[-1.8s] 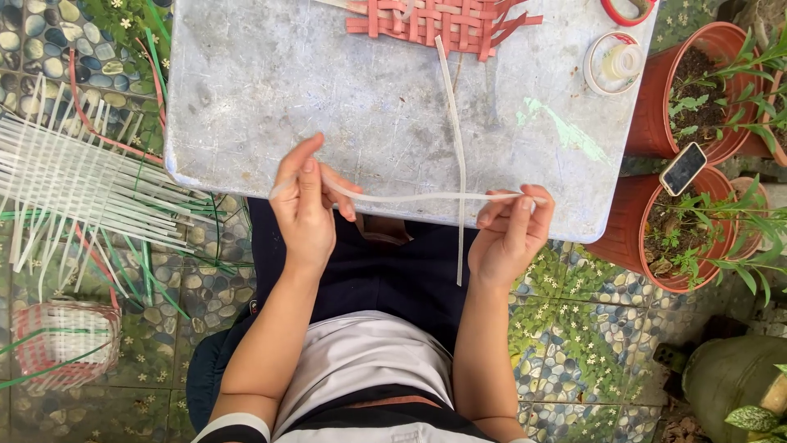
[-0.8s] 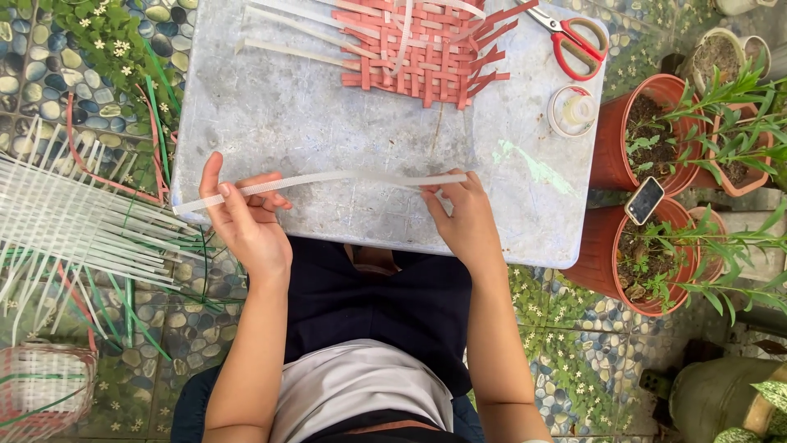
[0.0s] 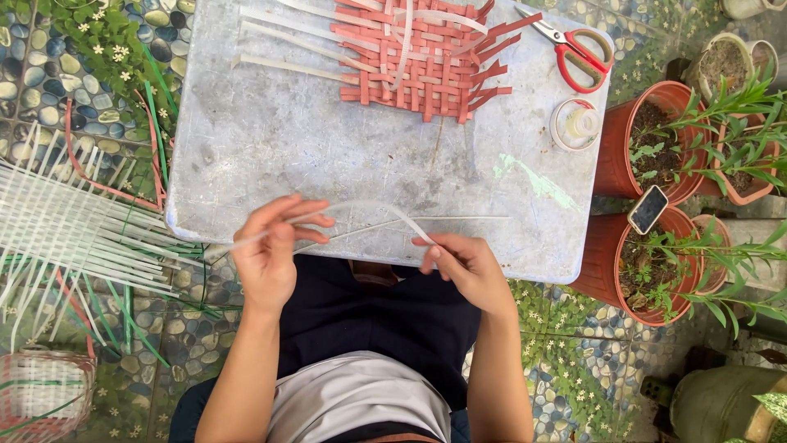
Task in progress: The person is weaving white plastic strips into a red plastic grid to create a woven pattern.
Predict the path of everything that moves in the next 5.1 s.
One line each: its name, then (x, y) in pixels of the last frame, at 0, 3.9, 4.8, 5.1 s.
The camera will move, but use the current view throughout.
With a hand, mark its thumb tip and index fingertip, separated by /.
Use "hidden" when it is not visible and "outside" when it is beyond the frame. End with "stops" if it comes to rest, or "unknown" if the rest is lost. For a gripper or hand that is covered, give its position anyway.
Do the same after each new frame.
translucent white plastic strip: (338, 206) (655, 158) (600, 37) outside
left hand: (276, 224)/(290, 193) outside/(294, 432) (327, 257)/(321, 218) (329, 212)/(324, 208)
right hand: (437, 248)/(421, 238) (527, 217)/(520, 213) (561, 136)/(549, 172) (544, 97)/(547, 130)

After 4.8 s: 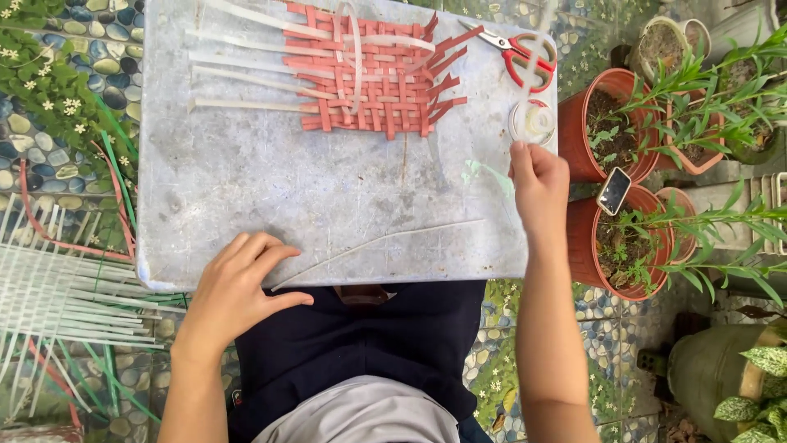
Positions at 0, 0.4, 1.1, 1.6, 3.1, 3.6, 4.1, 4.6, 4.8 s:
translucent white plastic strip: (539, 49) (475, 12) (482, 4) (536, 41) (607, 199) (611, 234) (607, 237) (608, 225) (605, 201)
left hand: (307, 294)/(295, 256) (303, 248)/(298, 245) (301, 239)/(291, 234) stops
right hand: (518, 144)/(512, 180) (497, 109)/(505, 139) (496, 99)/(498, 136) (497, 165)/(483, 174) (487, 254)/(492, 245) (484, 248)/(492, 245) (483, 249)/(487, 250) (479, 247)/(479, 247) (478, 247)/(475, 247)

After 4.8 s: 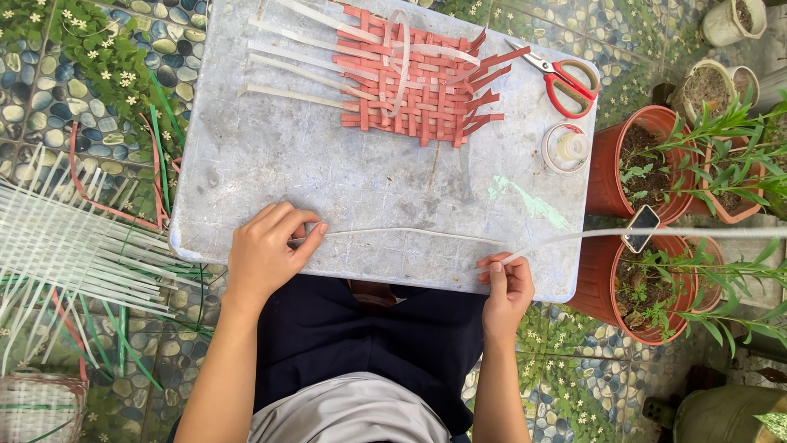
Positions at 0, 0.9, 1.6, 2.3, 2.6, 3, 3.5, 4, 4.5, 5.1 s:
translucent white plastic strip: (633, 231) (631, 259) (666, 85) (625, 4) (637, 43) outside outside (553, 10) (513, 39) (510, 40)
left hand: (323, 224)/(315, 226) (326, 225)/(317, 225) (453, 70)/(442, 85) outside (448, 137)/(466, 132) (428, 142)/(451, 121) (448, 125)/(460, 106) (428, 133)/(446, 124) (430, 131)/(435, 133) (428, 128)/(436, 132)
right hand: (496, 261)/(493, 260) (498, 253)/(511, 244) (673, 80)/(653, 85) (607, 14)/(608, 13) (651, 27)/(635, 23) (620, 26)/(612, 24) (602, 13)/(581, 52) (533, 39)/(518, 87) (511, 64)/(500, 98) (508, 68)/(498, 99)

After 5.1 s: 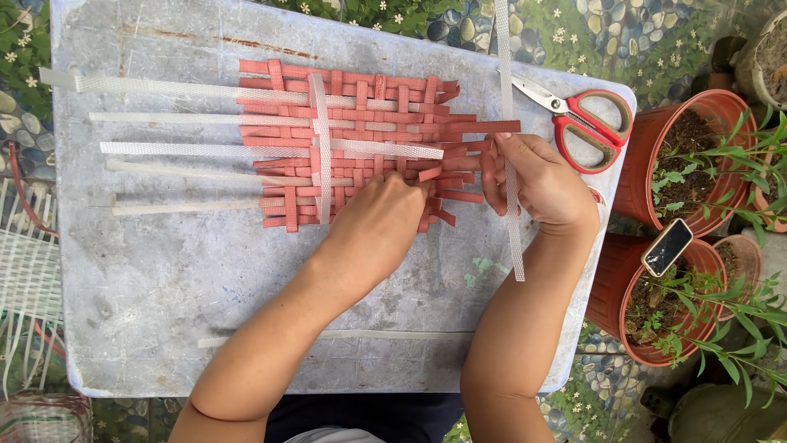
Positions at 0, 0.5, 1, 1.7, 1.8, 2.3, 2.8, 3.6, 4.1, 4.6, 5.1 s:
translucent white plastic strip: (505, 89) (504, 89) (504, 91) (503, 90) (503, 89) (504, 90) (502, 90) (569, 88) outside (732, 219) (649, 164)
left hand: (387, 215)/(400, 215) (390, 214)/(402, 215) (390, 219)/(398, 216) (398, 215)/(412, 211) (399, 214)/(414, 209) (394, 212)/(408, 212) (404, 221)/(407, 211) (401, 222)/(423, 186) (521, 331)/(495, 229) (427, 206)/(404, 209) (317, 159)/(323, 174)
right hand: (500, 129)/(484, 174) (498, 130)/(482, 175) (497, 132)/(482, 175) (497, 131)/(480, 174) (497, 130)/(479, 174) (497, 130)/(479, 176) (499, 129)/(481, 176) (557, 128)/(529, 181) outside/(740, 214) (696, 197)/(670, 182) (700, 147)/(693, 137)

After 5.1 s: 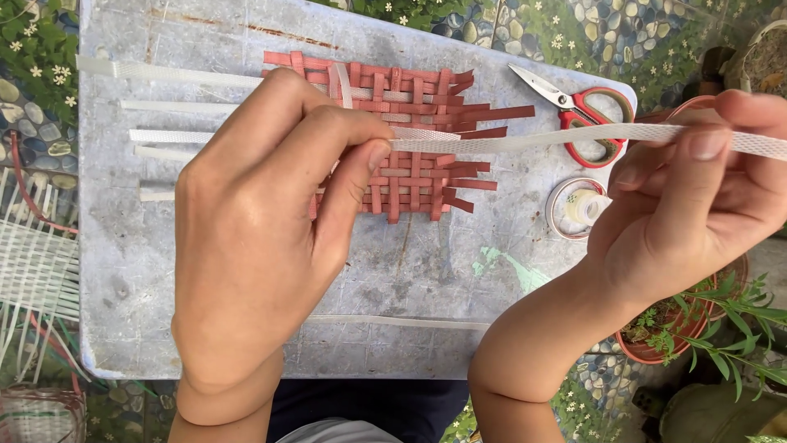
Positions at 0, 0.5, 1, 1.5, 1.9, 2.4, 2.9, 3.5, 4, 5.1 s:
translucent white plastic strip: (670, 133) (637, 101) (621, 107) (667, 122) (650, 115) (591, 99) (595, 110) (637, 114) (684, 100) (736, 259)
left hand: (369, 127)/(375, 140) (318, 120)/(312, 126) (315, 108)/(290, 136) (295, 101)/(303, 104) (295, 113)/(303, 73) (299, 121)/(317, 86) (320, 128)/(319, 92) (315, 107)/(314, 86) (308, 63)/(289, 45) (307, 62)/(292, 48)
right hand: (710, 126)/(702, 119) (674, 101)/(646, 114) (672, 103)/(644, 93) (739, 132)/(719, 102) (695, 97)/(652, 111) (627, 78)/(587, 102) (623, 86)/(604, 143) (672, 95)/(638, 109) (736, 150)/(701, 129) outside/(769, 270)

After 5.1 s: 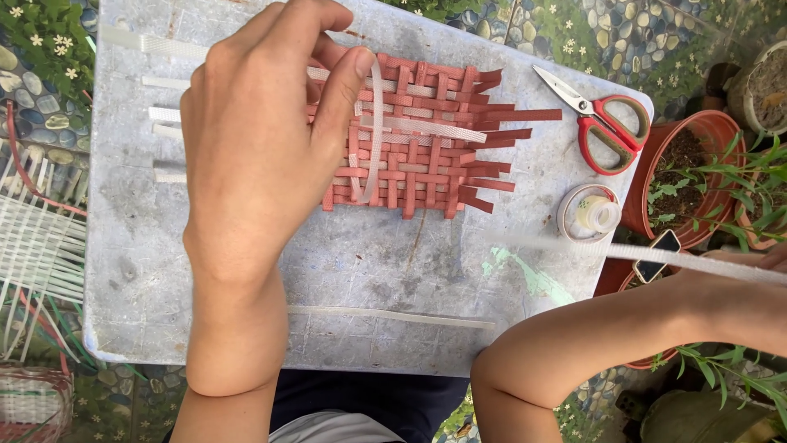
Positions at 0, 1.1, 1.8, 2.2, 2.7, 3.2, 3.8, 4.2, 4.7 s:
translucent white plastic strip: (750, 273) (755, 172) (689, 119) (682, 121) (677, 117) (676, 121) (680, 144) (677, 141) (670, 128)
left hand: (360, 51)/(346, 35) (361, 80)/(337, 54) (350, 72)/(332, 46) (345, 73)/(337, 52) (344, 75)/(338, 59) (344, 75)/(335, 56) (351, 77)/(344, 60) (356, 79)/(345, 54) (367, 81)/(347, 58)
right hand: outside/(781, 285) outside/(708, 161) (643, 117)/(641, 121) (634, 118)/(636, 120) (625, 119)/(627, 127) (621, 125)/(624, 128) (612, 131)/(620, 145) (592, 143)/(599, 152) (573, 144)/(583, 143)

